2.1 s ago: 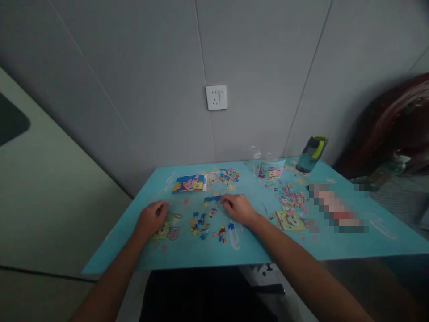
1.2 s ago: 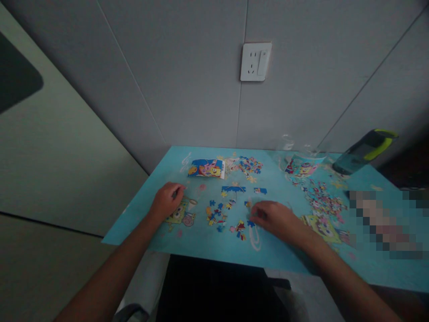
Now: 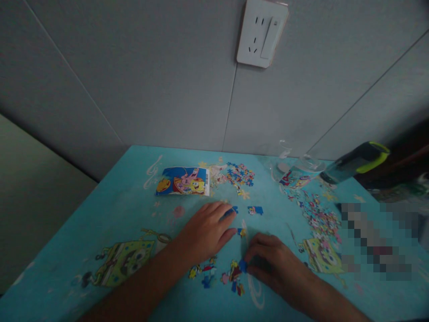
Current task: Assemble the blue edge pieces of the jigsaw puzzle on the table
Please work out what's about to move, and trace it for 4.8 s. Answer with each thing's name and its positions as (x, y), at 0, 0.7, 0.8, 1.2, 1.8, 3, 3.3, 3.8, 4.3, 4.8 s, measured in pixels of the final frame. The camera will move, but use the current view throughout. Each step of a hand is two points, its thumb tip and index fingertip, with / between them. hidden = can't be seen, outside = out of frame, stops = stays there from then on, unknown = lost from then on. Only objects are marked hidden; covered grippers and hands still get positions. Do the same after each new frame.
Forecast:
blue edge puzzle piece: (243, 266) (245, 260) (246, 259) (250, 253) (246, 208) (248, 208) (249, 209) (244, 210) stops
left hand: (236, 231)/(239, 217) (238, 233)/(239, 218) (238, 234)/(239, 218) (239, 236)/(240, 217) (249, 237)/(246, 216) (249, 232)/(248, 214) (249, 230)/(249, 214) (248, 231)/(247, 215) (248, 231)/(248, 214) (235, 237)/(241, 215)
right hand: (250, 271)/(246, 268) (251, 263)/(243, 258) (251, 263)/(246, 258) (256, 255)/(252, 255) (252, 208)/(248, 207) (257, 213)/(251, 209) (260, 212)/(255, 209) (256, 213)/(253, 209) (254, 214)/(249, 209) (254, 215)/(248, 214)

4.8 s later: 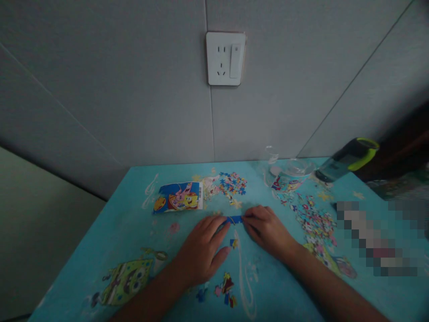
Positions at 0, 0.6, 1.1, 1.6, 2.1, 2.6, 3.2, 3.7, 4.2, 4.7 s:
left hand: (228, 248)/(233, 226) (210, 245)/(220, 226) (217, 240)/(220, 224) (222, 240)/(223, 229) (187, 218)/(191, 218) (190, 258)/(182, 248) (194, 243)/(191, 239) (204, 255)/(204, 248) (203, 254)/(203, 253) (204, 255)/(197, 256)
right hand: (247, 224)/(242, 223) (238, 227)/(239, 224) (236, 228)/(242, 225) (237, 221)/(240, 222) (242, 219)/(239, 218) (247, 218)/(244, 216) (259, 215)/(258, 211) (260, 216)/(257, 212) (239, 256)/(233, 252) (226, 292)/(220, 282)

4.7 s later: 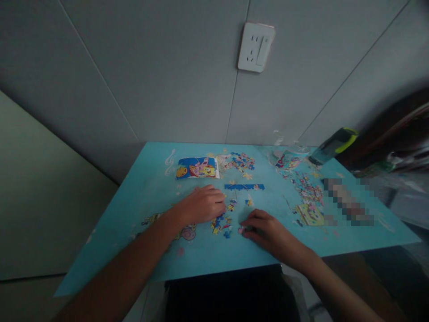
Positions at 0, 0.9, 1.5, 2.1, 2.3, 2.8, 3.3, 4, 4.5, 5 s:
pink puzzle piece: (241, 230) (259, 191) (259, 191) (259, 193) (256, 196) (242, 219) stops
yellow puzzle piece: (255, 239) (255, 239) (255, 239) (255, 239) (255, 239) (255, 239) (255, 239) (254, 231) (252, 220) (255, 226)
left hand: (225, 209)/(218, 211) (225, 205)/(223, 206) (221, 199)/(222, 200) (218, 194)/(221, 191) (218, 194)/(221, 191) (206, 186)/(206, 186) (209, 196)/(200, 202) (212, 198)/(203, 204) (214, 200)/(205, 205) (215, 200)/(206, 205)
right hand: (245, 232)/(239, 228) (263, 192)/(261, 193) (263, 194)/(262, 194) (261, 195)/(261, 195) (260, 200)/(259, 199) (261, 204)/(256, 204) (263, 206)/(259, 207) (257, 236)/(253, 233) (257, 229)/(248, 222) (259, 230)/(252, 224)

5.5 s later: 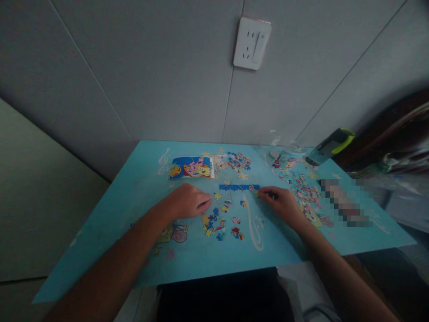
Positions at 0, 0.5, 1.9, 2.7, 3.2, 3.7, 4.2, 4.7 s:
yellow puzzle piece: (258, 193) (255, 190) (254, 197) (253, 197) (252, 197) (253, 198) (253, 197) (251, 201)
left hand: (209, 202)/(201, 206) (207, 202)/(197, 206) (207, 199)/(197, 203) (217, 200)/(214, 199) (216, 200)/(215, 191) (215, 196)/(212, 196) (214, 193)/(210, 194) (216, 193)/(209, 194)
right hand: (261, 195)/(258, 194) (259, 192)/(255, 192) (256, 200)/(256, 197) (255, 200)/(255, 196) (255, 200)/(254, 197) (256, 200)/(255, 197) (255, 200)/(254, 196) (255, 204)/(251, 200)

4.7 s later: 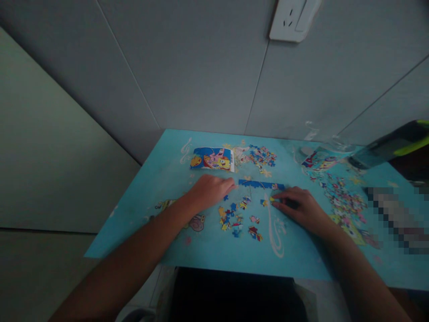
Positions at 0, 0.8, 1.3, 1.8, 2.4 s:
yellow and blue puzzle piece: (237, 233) (229, 234) (230, 235) (247, 182) (244, 194)
left hand: (235, 188)/(227, 187) (232, 198)/(227, 191) (233, 194)/(232, 191) (236, 190)/(235, 190) (239, 191)/(245, 188)
right hand: (277, 204)/(273, 199) (233, 236)/(230, 234) (236, 237)/(236, 238) (252, 186)/(254, 186) (250, 193)/(244, 194)

